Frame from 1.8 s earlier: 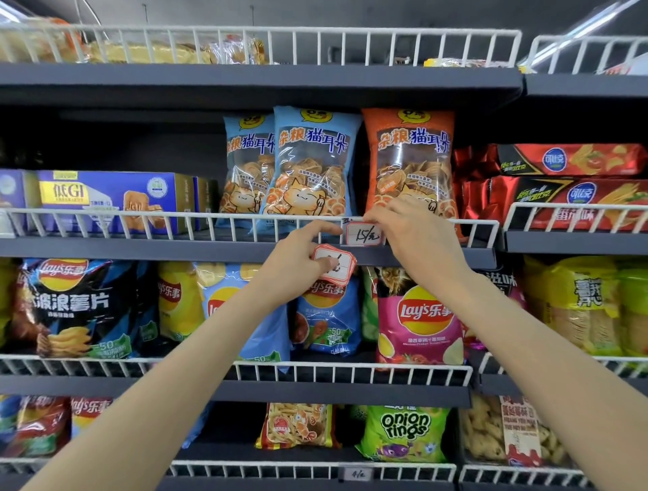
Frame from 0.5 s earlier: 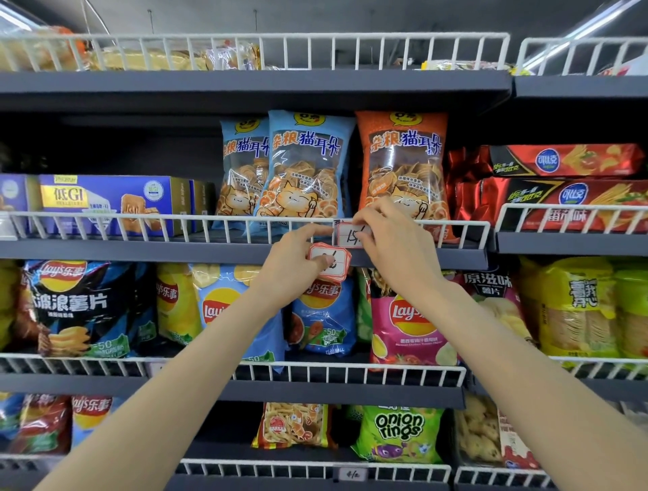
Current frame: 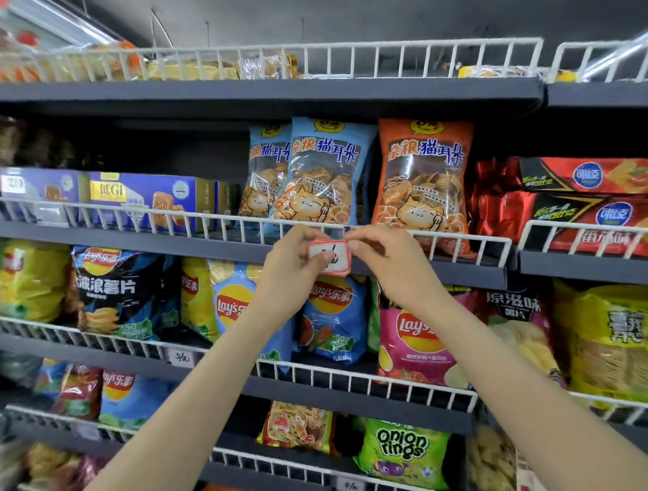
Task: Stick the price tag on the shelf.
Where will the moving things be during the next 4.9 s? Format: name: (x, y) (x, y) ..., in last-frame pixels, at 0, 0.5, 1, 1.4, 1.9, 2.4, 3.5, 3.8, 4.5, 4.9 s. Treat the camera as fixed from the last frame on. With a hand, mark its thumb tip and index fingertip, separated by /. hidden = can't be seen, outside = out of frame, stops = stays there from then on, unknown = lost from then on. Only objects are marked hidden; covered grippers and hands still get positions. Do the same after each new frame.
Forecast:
stack of red-bordered price tags: (329, 256) (201, 236) (93, 226) (57, 226) (41, 228) (30, 228) (18, 235) (17, 236) (20, 231) (20, 230)
price tag marked 20: hidden hidden hidden (75, 217) (69, 206) (52, 200) (52, 213) (46, 213) (54, 216) (57, 216)
left hand: (330, 251)/(331, 242) (196, 230)/(198, 223) (87, 218)/(96, 208) (50, 217)/(58, 202) (33, 220)/(35, 203) (19, 219)/(34, 198) (12, 229)/(30, 203) (11, 229)/(29, 203) (11, 223)/(33, 201) (12, 221)/(32, 203)
right hand: (350, 238)/(337, 235) (218, 227)/(207, 228) (100, 213)/(90, 214) (76, 206)/(79, 212) (70, 198)/(68, 194) (47, 196)/(51, 194) (46, 204)/(51, 197) (35, 201)/(48, 199) (52, 210)/(51, 199) (57, 221)/(52, 202)

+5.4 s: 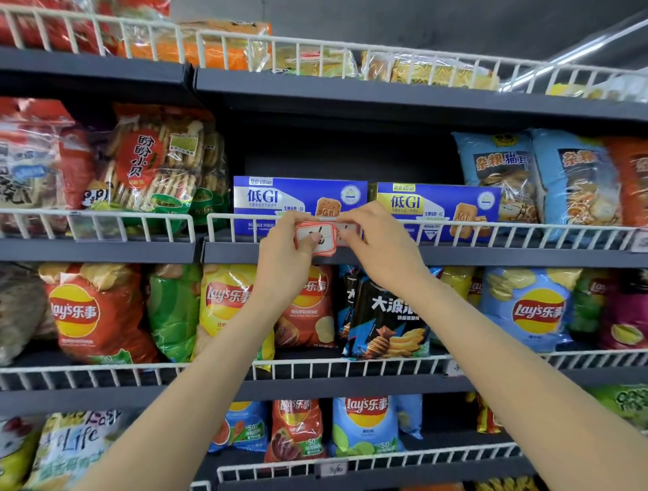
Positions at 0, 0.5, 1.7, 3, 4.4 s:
stack of red-bordered price tags: (315, 238) (274, 237) (65, 239) (55, 251) (40, 246)
price tag marked 20: hidden hidden (95, 218) (67, 232) (56, 234)
price tag marked 12: hidden hidden hidden (96, 200) (78, 209)
left hand: (316, 228)/(314, 216) (273, 230)/(271, 224) (57, 233)/(70, 212) (45, 239)/(60, 234) (34, 238)/(50, 228)
right hand: (340, 224)/(334, 211) (294, 226)/(285, 220) (107, 211)/(104, 212) (103, 195)/(107, 200) (85, 198)/(82, 201)

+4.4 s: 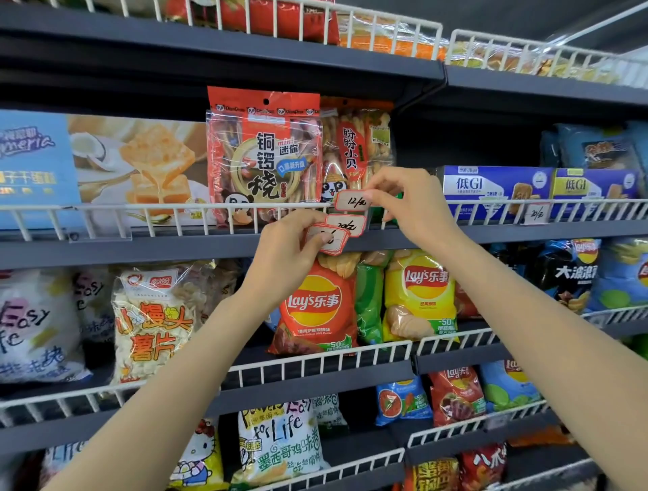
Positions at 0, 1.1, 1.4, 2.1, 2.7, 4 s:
stack of red-bordered price tags: (327, 238) (326, 237) (326, 237) (326, 256) (329, 240) (66, 255)
price tag marked 20: (345, 225) (343, 223) (343, 222) (346, 245) (346, 225) (92, 203)
price tag marked 12: (353, 200) (351, 210) (350, 210) (351, 218) (350, 211) (322, 218)
left hand: (327, 230)/(331, 220) (325, 229)/(327, 217) (324, 228)/(328, 215) (329, 252)/(335, 250) (330, 233)/(333, 212) (53, 238)/(65, 204)
right hand: (365, 190)/(361, 193) (363, 209)/(350, 197) (360, 217)/(347, 197) (362, 206)/(342, 198) (363, 210)/(343, 193) (101, 200)/(100, 195)

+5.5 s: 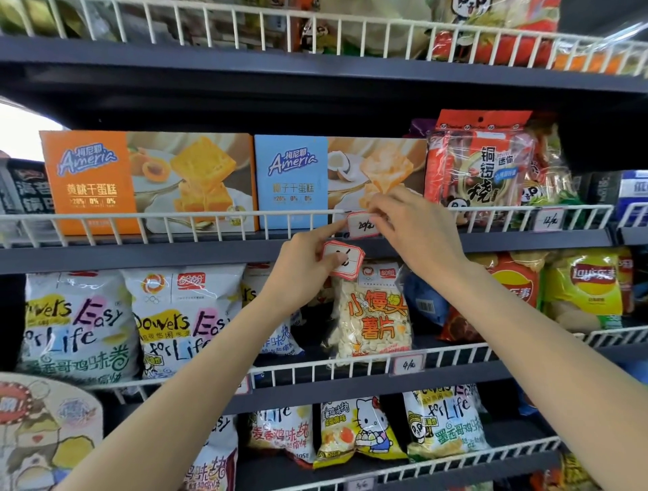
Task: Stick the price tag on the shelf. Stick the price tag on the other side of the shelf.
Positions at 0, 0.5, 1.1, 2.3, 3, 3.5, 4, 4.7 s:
stack of red-bordered price tags: (342, 259) (343, 255) (340, 248) (515, 278) outside outside outside hidden
left hand: (344, 249)/(348, 212) (345, 247)/(347, 210) (341, 239)/(347, 210) (517, 271)/(510, 276) outside outside outside unknown
right hand: (372, 213)/(371, 209) (393, 220)/(371, 212) (375, 223)/(367, 211) (539, 273)/(537, 270) outside outside outside unknown

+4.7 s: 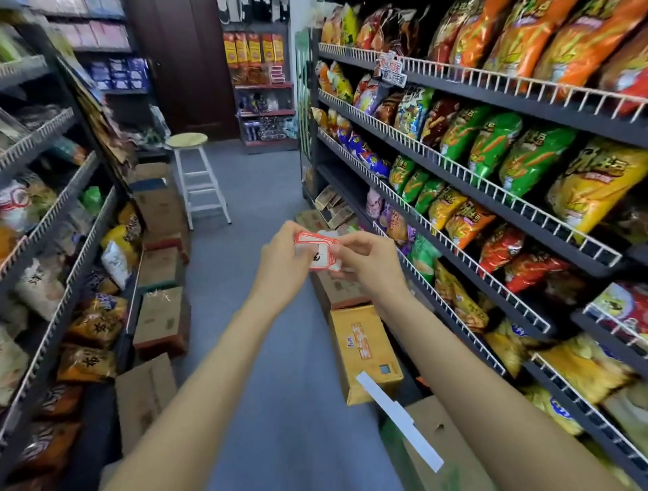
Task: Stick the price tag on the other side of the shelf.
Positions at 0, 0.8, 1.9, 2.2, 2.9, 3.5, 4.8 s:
stack of red-bordered price tags: (316, 251) (361, 203) (391, 261) (397, 262) (388, 263) stops
price tag marked 5: (336, 258) (386, 215) (402, 252) stops
left hand: (306, 242)/(312, 237) (356, 200)/(358, 199) (390, 260)/(393, 250) (395, 259)/(397, 249) (386, 262)/(393, 252) (387, 261)/(393, 251) (388, 257)/(389, 252)
right hand: (333, 248)/(327, 248) (390, 214)/(388, 211) (404, 256)/(404, 253) (403, 253)/(405, 252) (403, 254)/(403, 252) (403, 265)/(400, 258) (401, 266)/(401, 254)

